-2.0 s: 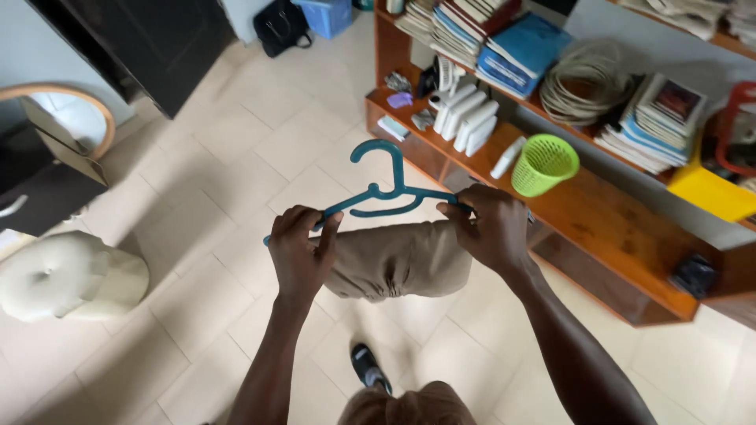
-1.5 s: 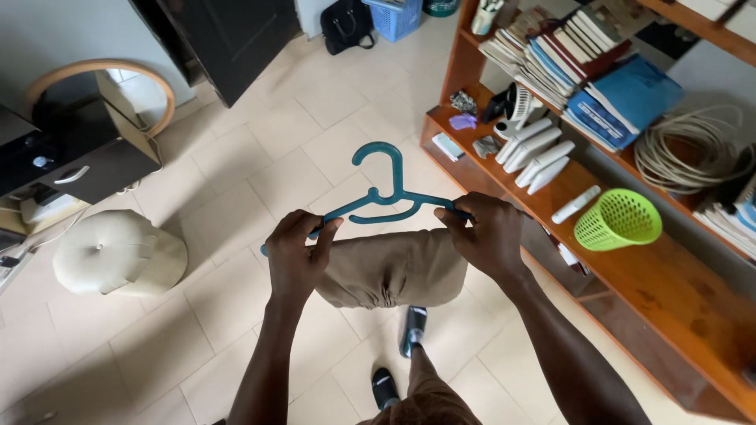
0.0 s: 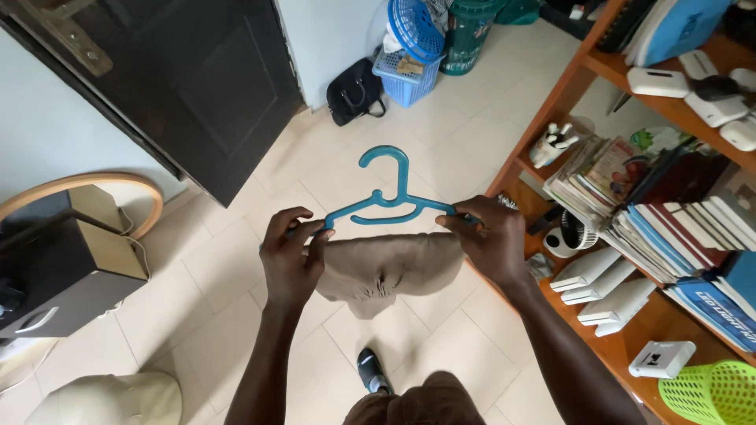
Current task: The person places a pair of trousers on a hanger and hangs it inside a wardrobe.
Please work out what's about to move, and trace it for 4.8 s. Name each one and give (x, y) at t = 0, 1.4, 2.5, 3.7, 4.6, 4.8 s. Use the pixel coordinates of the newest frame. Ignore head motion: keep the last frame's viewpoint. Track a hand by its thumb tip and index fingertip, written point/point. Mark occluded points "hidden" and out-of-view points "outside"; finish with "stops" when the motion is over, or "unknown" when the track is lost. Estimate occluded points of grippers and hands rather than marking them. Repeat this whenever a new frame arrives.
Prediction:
teal plastic hanger: (399, 202) (436, 13) outside outside outside outside
khaki brown trousers: (387, 270) (425, 52) outside outside outside outside
left hand: (327, 230)/(323, 223) (388, 27)/(388, 19) outside outside outside outside
right hand: (442, 219)/(451, 211) (462, 25)/(469, 22) outside outside outside outside

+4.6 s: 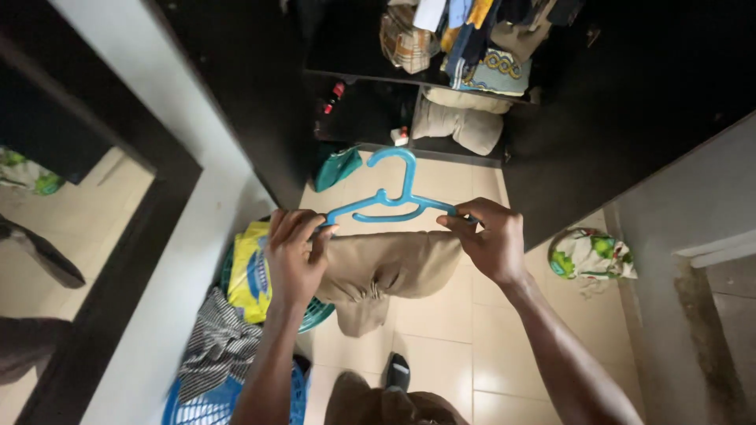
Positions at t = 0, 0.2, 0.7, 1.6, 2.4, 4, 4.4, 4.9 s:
teal plastic hanger: (403, 201) (415, 162) (413, 50) outside outside hidden outside hidden
khaki brown trousers: (385, 272) (399, 228) (395, 116) (415, 5) outside outside outside hidden
left hand: (330, 227)/(325, 219) (345, 192)/(342, 184) (359, 74)/(353, 64) outside outside outside outside outside
right hand: (442, 219)/(455, 214) (454, 183)/(462, 178) (442, 75)/(451, 74) outside outside unknown

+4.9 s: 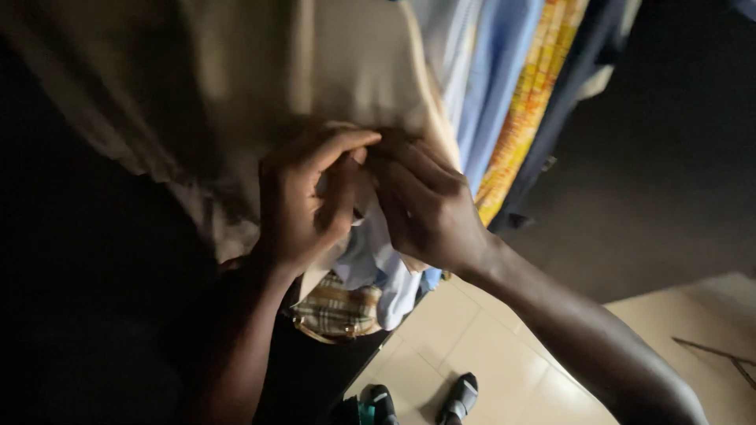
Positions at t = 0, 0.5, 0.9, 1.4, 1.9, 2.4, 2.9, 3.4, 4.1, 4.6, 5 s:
left hand: (346, 153)/(374, 131) (548, 206)/(559, 193) (736, 276)/(730, 257) outside outside outside outside outside outside outside outside
right hand: (389, 189)/(372, 159) (552, 233)/(551, 213) (745, 291)/(755, 272) outside outside outside outside outside outside outside unknown

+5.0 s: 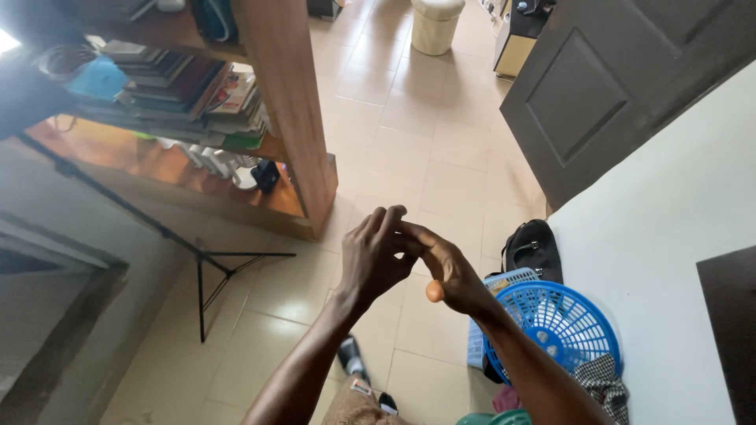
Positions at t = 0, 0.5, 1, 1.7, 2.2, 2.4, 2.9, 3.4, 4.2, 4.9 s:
left hand: (409, 245)/(402, 213) (406, 133)/(407, 101) (397, 60)/(403, 46) outside outside outside outside outside outside outside
right hand: (434, 296)/(390, 224) (401, 136)/(398, 107) (388, 76)/(387, 41) (419, 68)/(425, 55) (387, 16)/(396, 9) (370, 1)/outside outside outside outside outside

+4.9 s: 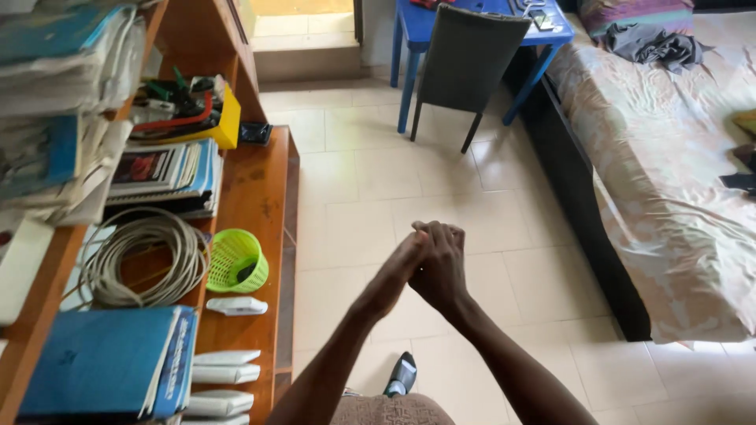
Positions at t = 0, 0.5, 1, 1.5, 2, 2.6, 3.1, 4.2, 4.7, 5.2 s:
left hand: (410, 233)/(437, 235) (505, 180)/(508, 198) (529, 115)/(530, 129) (528, 47)/(533, 59) (574, 12)/(574, 20) outside outside outside outside outside
right hand: (412, 258)/(411, 225) (482, 203)/(486, 191) (506, 140)/(512, 124) (517, 73)/(527, 56) (565, 30)/(572, 16) outside outside outside outside outside

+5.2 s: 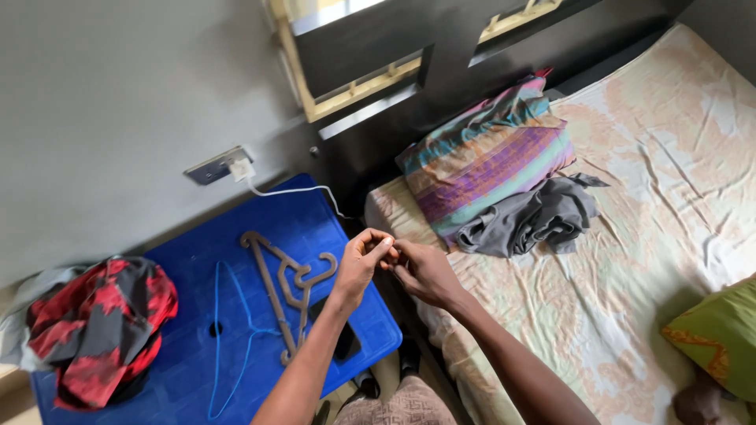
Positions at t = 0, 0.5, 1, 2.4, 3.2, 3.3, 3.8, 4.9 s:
grey trousers: (529, 218) (529, 218) (540, 215) (418, 297) outside outside outside outside
left hand: (390, 238)/(394, 241) (458, 212)/(460, 212) (459, 219)/(459, 221) (400, 258)/(407, 256) outside outside outside outside
right hand: (395, 263)/(393, 252) (464, 226)/(465, 212) (473, 243)/(464, 224) (433, 297)/(425, 266) outside outside outside outside

